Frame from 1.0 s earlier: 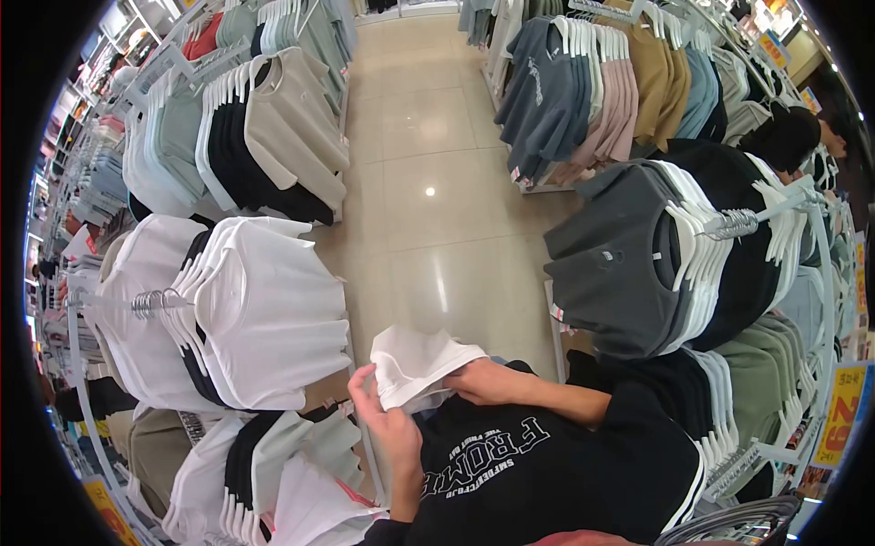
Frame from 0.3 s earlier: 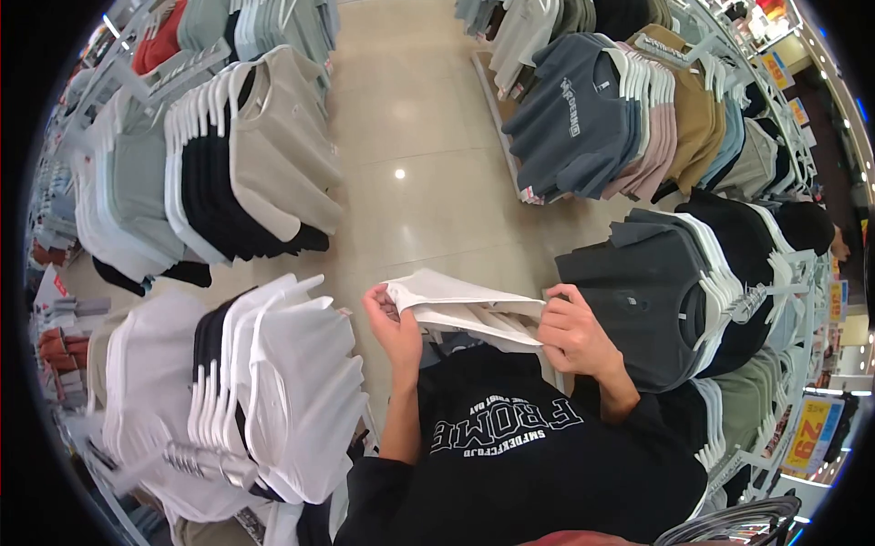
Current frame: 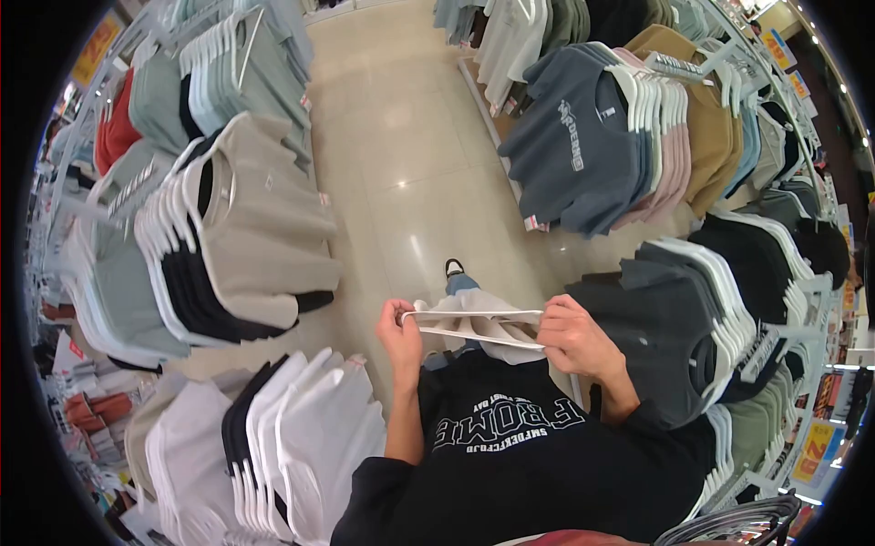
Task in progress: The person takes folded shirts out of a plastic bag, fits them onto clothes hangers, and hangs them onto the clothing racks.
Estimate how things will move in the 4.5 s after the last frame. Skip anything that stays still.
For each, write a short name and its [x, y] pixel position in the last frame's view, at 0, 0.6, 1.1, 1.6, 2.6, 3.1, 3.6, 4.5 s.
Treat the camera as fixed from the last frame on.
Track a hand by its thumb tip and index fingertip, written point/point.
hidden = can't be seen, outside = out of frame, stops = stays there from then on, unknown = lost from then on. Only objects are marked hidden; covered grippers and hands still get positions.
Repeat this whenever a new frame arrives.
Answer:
white T-shirt: [474, 324] [466, 89] [432, 15] outside outside outside outside outside
white plastic clothes hanger: hidden [532, 1] [532, 1] [532, 1] outside outside outside outside
left hand: [406, 317]/[407, 308] [431, 76]/[436, 70] outside outside outside outside outside outside
right hand: [548, 344]/[553, 344] [508, 135]/[513, 129] [486, 17]/[486, 12] outside outside outside outside [478, 22]/[476, 24]

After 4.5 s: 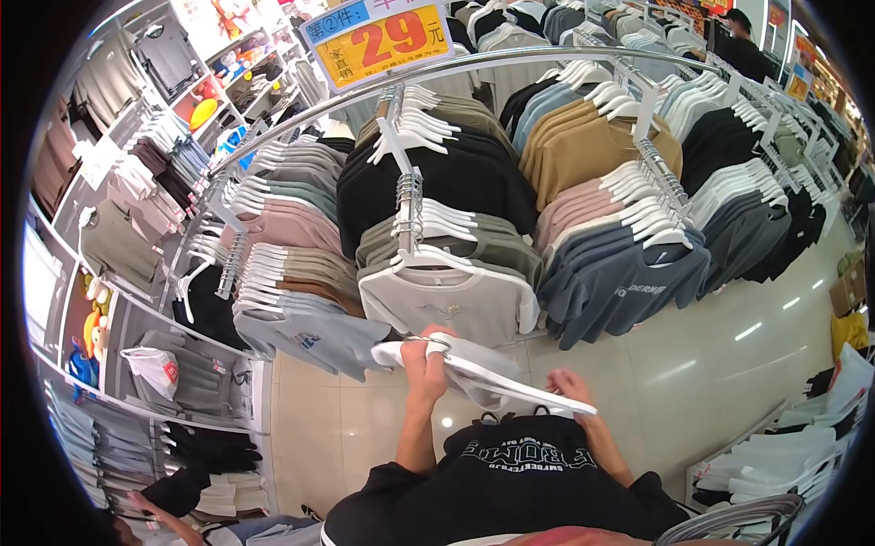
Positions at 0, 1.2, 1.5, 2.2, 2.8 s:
white T-shirt: [468, 369] [482, 394] [483, 397] [497, 376] [537, 386]
white plastic clothes hanger: [492, 378] [527, 401] [521, 389] [513, 375] [541, 384]
left hand: [440, 350]/[454, 338] [464, 358]/[476, 340] [456, 363]/[469, 343] [464, 362]/[474, 344] [501, 406]/[508, 392]
right hand: [555, 377]/[546, 378] [508, 420]/[501, 385] [507, 408]/[505, 384] [551, 364]/[555, 351] [608, 347]/[613, 330]

